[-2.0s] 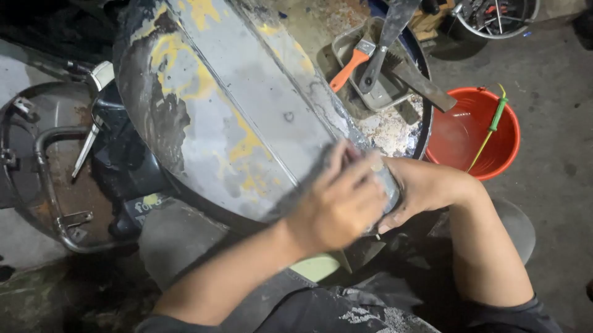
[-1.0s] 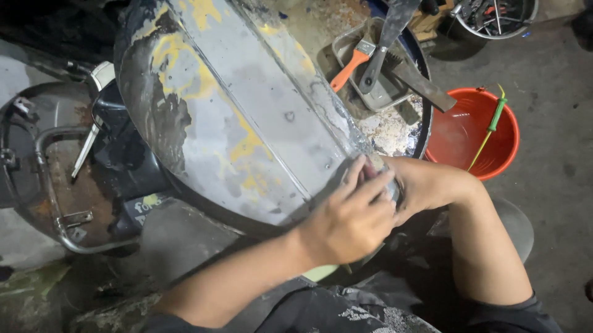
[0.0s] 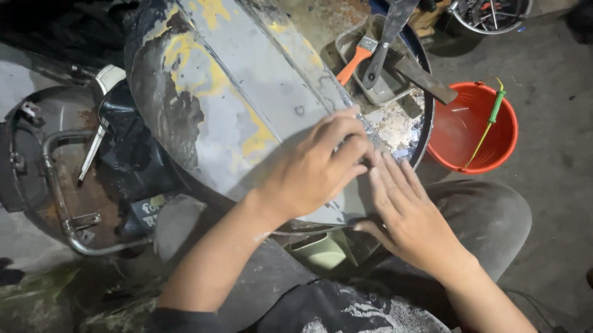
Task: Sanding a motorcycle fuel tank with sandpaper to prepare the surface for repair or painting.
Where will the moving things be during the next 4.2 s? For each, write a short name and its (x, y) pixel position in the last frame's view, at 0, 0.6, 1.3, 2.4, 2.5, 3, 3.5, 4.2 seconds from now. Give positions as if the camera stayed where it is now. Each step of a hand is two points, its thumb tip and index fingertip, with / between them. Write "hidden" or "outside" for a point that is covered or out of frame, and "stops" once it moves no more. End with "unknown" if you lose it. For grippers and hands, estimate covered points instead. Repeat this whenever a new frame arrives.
folded maroon sandpaper: (367, 157) (376, 166) (385, 165) (379, 179) (385, 190) (368, 154) (378, 173) (409, 198)
left hand: (368, 171)/(363, 151) (355, 139)/(356, 151) (360, 165)/(367, 163) (356, 171)/(358, 161) (340, 162)/(339, 135) (328, 150)/(323, 92) stops
right hand: (353, 224)/(370, 170) (350, 227)/(369, 193) (355, 240)/(376, 202) (350, 243)/(376, 184) (364, 252)/(384, 196) (344, 229)/(365, 158) (352, 252)/(375, 174) (373, 264)/(401, 201)

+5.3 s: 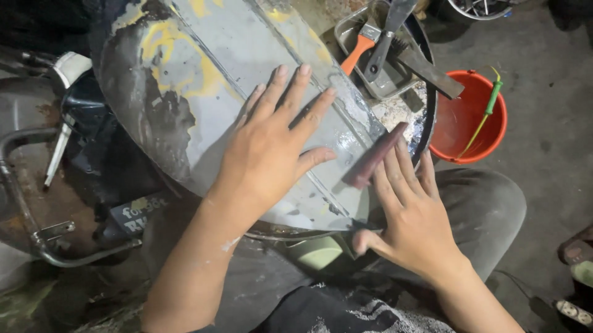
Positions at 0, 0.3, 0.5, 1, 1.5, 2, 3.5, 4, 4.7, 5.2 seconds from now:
folded maroon sandpaper: (378, 154) (408, 201) (381, 160) (412, 202) (409, 174) (400, 155) (394, 151) (398, 159) (392, 159) (413, 207)
right hand: (349, 243)/(375, 156) (373, 274)/(404, 201) (356, 246)/(380, 161) (375, 272)/(405, 201) (380, 257)/(402, 174) (372, 246)/(393, 154) (366, 242)/(387, 151) (366, 251)/(391, 158) (372, 252)/(389, 155) (376, 279)/(403, 208)

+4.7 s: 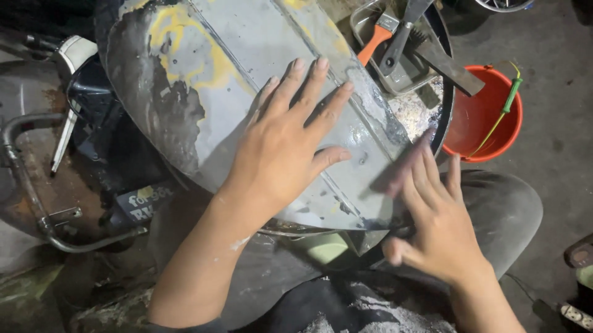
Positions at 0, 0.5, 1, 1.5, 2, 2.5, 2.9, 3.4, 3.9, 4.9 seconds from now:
folded maroon sandpaper: (408, 163) (424, 212) (401, 171) (409, 144) (421, 207) (418, 195) (411, 156) (425, 208) (422, 194) (403, 164)
right hand: (382, 257)/(403, 158) (383, 282)/(414, 212) (369, 259)/(394, 173) (378, 239)/(399, 142) (381, 274)/(413, 208) (382, 269)/(411, 196) (376, 246)/(399, 157) (386, 282)/(414, 207) (397, 275)/(415, 193) (363, 254)/(396, 160)

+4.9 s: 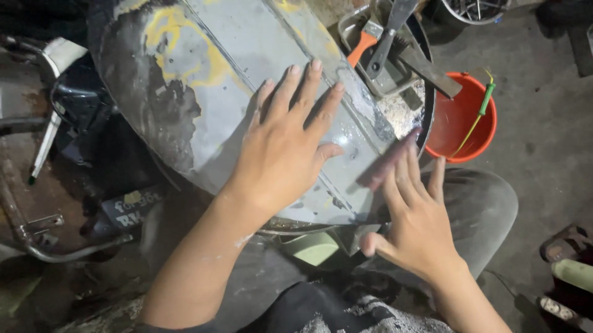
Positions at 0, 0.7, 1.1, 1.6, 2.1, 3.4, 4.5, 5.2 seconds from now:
folded maroon sandpaper: (392, 159) (395, 146) (417, 204) (384, 165) (392, 145) (392, 171) (411, 201) (406, 197)
grey fuel tank with yellow patches: (256, 100) (258, 98) (258, 98) (262, 99) (259, 97) (259, 97) (267, 94) (265, 92)
right hand: (357, 246)/(386, 156) (365, 233)/(388, 142) (387, 278)/(406, 204) (358, 254)/(377, 165) (370, 233)/(385, 141) (369, 261)/(384, 174) (381, 287)/(405, 204) (378, 288)/(401, 199)

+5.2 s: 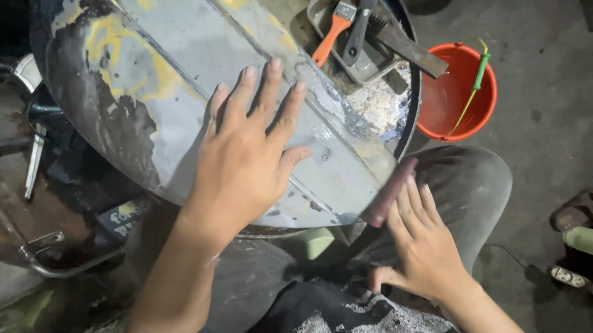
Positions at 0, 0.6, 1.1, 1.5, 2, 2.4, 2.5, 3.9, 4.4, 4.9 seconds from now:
folded maroon sandpaper: (390, 192) (373, 179) (368, 146) (390, 199) (367, 159) (365, 170) (361, 152) (394, 199) (376, 187) (368, 168)
grey fuel tank with yellow patches: (218, 98) (218, 100) (220, 98) (221, 95) (221, 98) (227, 94) (229, 95) (231, 102) stops
right hand: (366, 290)/(385, 195) (355, 281)/(372, 177) (348, 260)/(366, 147) (355, 286)/(381, 199) (336, 264)/(363, 163) (336, 271)/(363, 170) (342, 258)/(357, 153) (359, 279)/(387, 200) (344, 272)/(374, 188) (342, 265)/(369, 168)

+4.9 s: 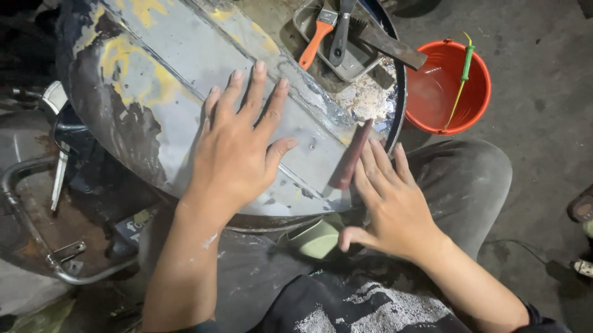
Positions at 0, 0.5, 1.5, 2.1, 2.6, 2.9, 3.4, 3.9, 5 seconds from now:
folded maroon sandpaper: (352, 154) (380, 191) (425, 100) (343, 53) (353, 58) (354, 54) (349, 50) (361, 38) (351, 53)
right hand: (334, 247)/(353, 155) (357, 275)/(379, 194) (415, 120)/(428, 120) (332, 91)/(346, 62) (367, 63)/(358, 64) (370, 62)/(357, 68) (349, 77)/(349, 62) (355, 48)/(363, 46) (356, 66)/(352, 56)

